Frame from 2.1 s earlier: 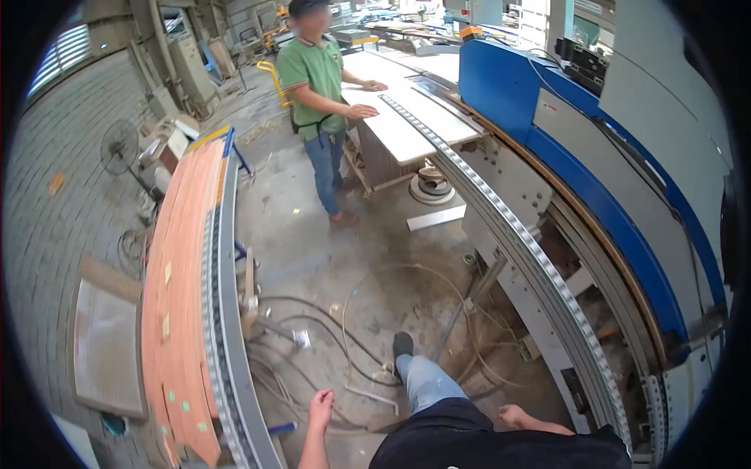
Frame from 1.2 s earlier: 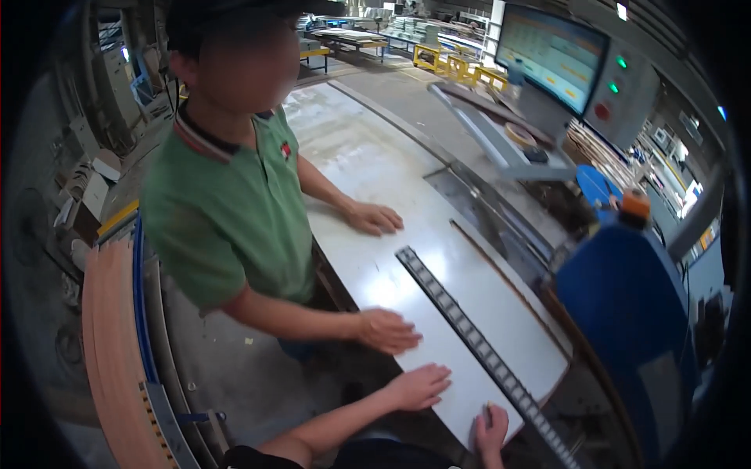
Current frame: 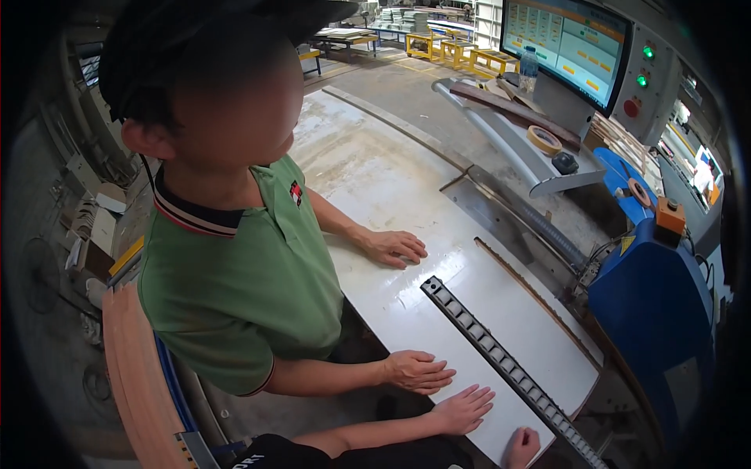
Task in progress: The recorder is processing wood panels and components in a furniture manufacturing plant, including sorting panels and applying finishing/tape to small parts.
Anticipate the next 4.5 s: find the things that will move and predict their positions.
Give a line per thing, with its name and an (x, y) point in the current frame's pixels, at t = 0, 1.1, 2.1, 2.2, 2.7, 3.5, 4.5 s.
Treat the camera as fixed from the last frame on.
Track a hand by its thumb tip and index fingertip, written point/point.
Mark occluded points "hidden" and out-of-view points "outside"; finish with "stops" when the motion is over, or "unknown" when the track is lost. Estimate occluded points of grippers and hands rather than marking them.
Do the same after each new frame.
left hand: (481, 422)/(492, 403) outside outside unknown
right hand: (522, 429)/(524, 428) outside outside outside unknown

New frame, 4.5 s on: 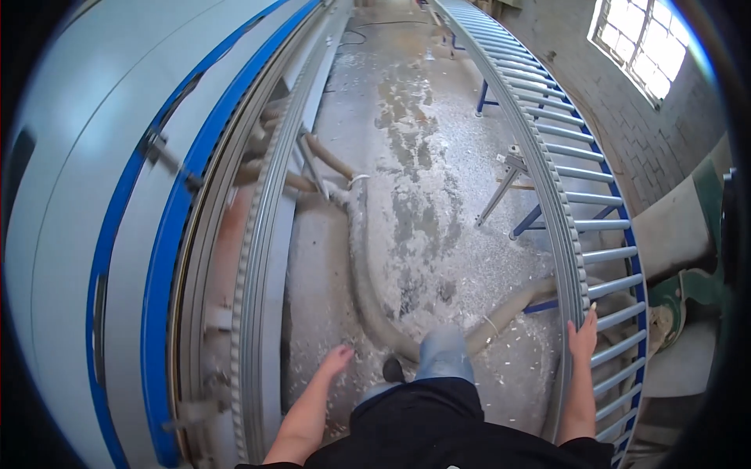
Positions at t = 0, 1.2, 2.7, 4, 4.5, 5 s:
left hand: (352, 352)/(349, 349) (381, 65)/(380, 68) (371, 20)/(372, 23) outside outside outside
right hand: (573, 324)/(594, 308) (478, 54)/(488, 47) outside outside outside outside

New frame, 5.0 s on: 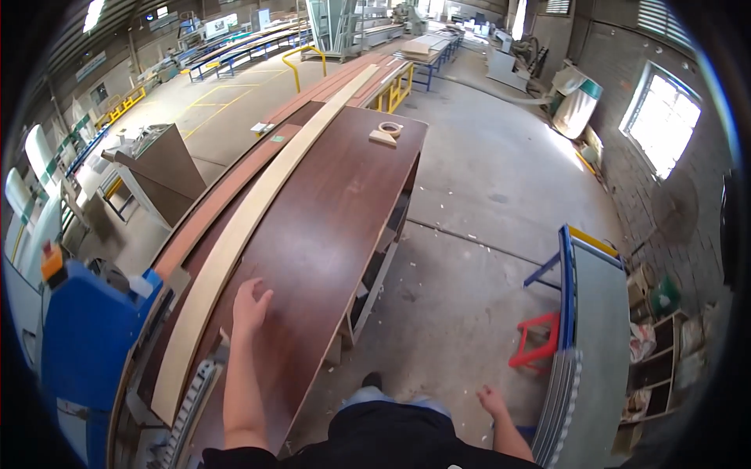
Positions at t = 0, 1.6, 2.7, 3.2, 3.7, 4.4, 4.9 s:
long wood plank with pale underside and taped mitred end: (272, 182) (327, 133) (352, 181) (352, 148) (358, 130) (359, 126) (353, 131)
left hand: (269, 294)/(259, 280) (297, 165)/(279, 171) (355, 138)/(352, 137) (342, 154)/(336, 154) (342, 149)/(335, 154) (339, 151)/(333, 153) (342, 141)/(335, 142)
right hand: (478, 394)/(485, 387) (414, 124)/(412, 122) (401, 105)/(390, 114) (391, 98)/(390, 105) (367, 108)/(362, 104) (367, 109)/(357, 104) (382, 100)/(377, 97)

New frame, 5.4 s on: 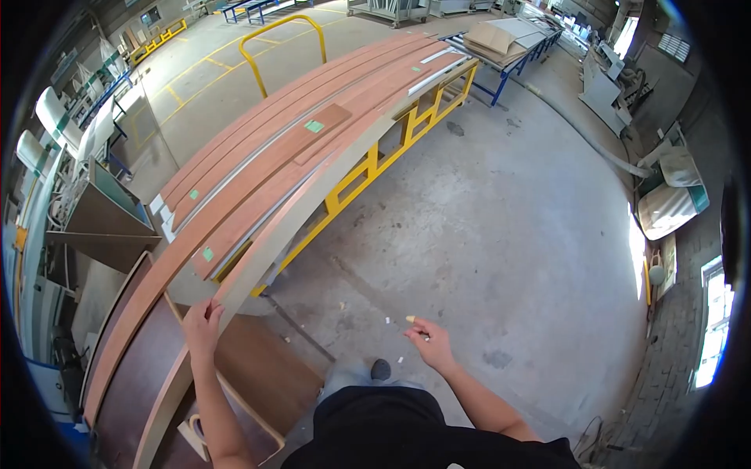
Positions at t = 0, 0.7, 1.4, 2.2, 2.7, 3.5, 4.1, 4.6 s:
long wood plank with pale underside and taped mitred end: (241, 281) (320, 170) (335, 132) (327, 141) (311, 173) (247, 265) (205, 362) (207, 370)
left hand: (222, 312)/(211, 301) (338, 174)/(321, 164) (376, 130)/(366, 126) (379, 137)/(366, 129) (370, 141)/(362, 136) (296, 242)/(283, 267) (223, 420)/(198, 438) (221, 424)/(192, 433)
right hand: (408, 333)/(410, 319) (421, 123)/(421, 110) (411, 112)/(399, 98) (416, 109)/(402, 95) (415, 112)/(401, 97) (386, 116)/(362, 119) (293, 179)/(283, 186) (280, 208)/(274, 211)

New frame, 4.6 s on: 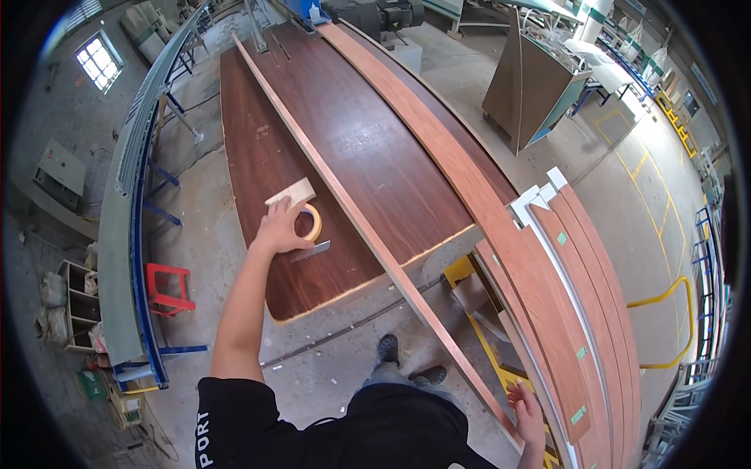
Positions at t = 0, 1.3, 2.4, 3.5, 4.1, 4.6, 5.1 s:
long wood plank with pale underside and taped mitred end: (375, 246) (396, 265) (407, 290) (395, 300) (383, 298) (394, 306) (428, 336)
long reddish wood plank with square end and green label: (481, 202) (481, 202) (481, 202) (482, 251) (487, 266) (523, 301) (529, 313)
left hand: (310, 248)/(302, 201) (372, 265)/(364, 244) (369, 269)/(364, 253) (362, 267)/(356, 249) (354, 255)/(348, 237) (377, 279)/(366, 260) (459, 353)/(470, 334)
right hand: (518, 400)/(519, 382) (451, 369)/(475, 334) (438, 361)/(480, 322) (551, 318)/(558, 308) (557, 324)/(565, 311) (580, 430)/(590, 432) (567, 443)/(575, 448)

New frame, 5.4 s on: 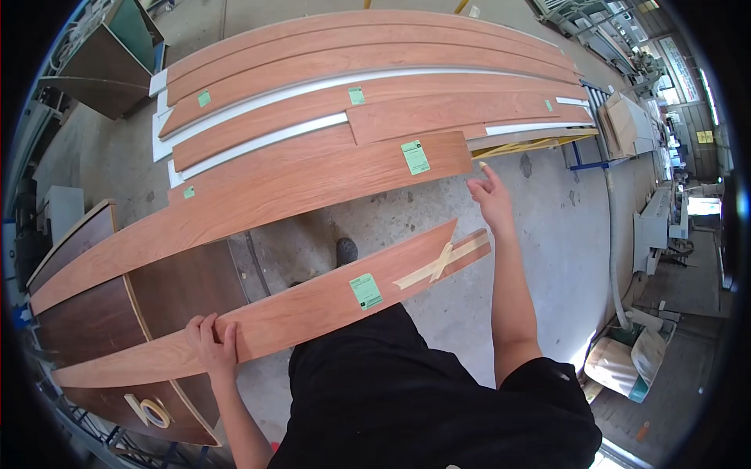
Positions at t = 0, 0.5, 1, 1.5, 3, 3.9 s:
long wood plank with pale underside and taped mitred end: (252, 332) (263, 342) (194, 348) stops
long reddish wood plank with square end and green label: (241, 205) (273, 204) (195, 246) (168, 255) (232, 419) outside
left hand: (231, 327)/(212, 318) (257, 348)/(231, 313) (154, 283)/(169, 263) (244, 253)/(248, 239) outside/(269, 464) outside
right hand: (468, 185)/(483, 167) (470, 172)/(470, 160) (504, 167)/(499, 156) (501, 135)/(507, 121) (561, 318)/(558, 289) (427, 437)/(426, 424)

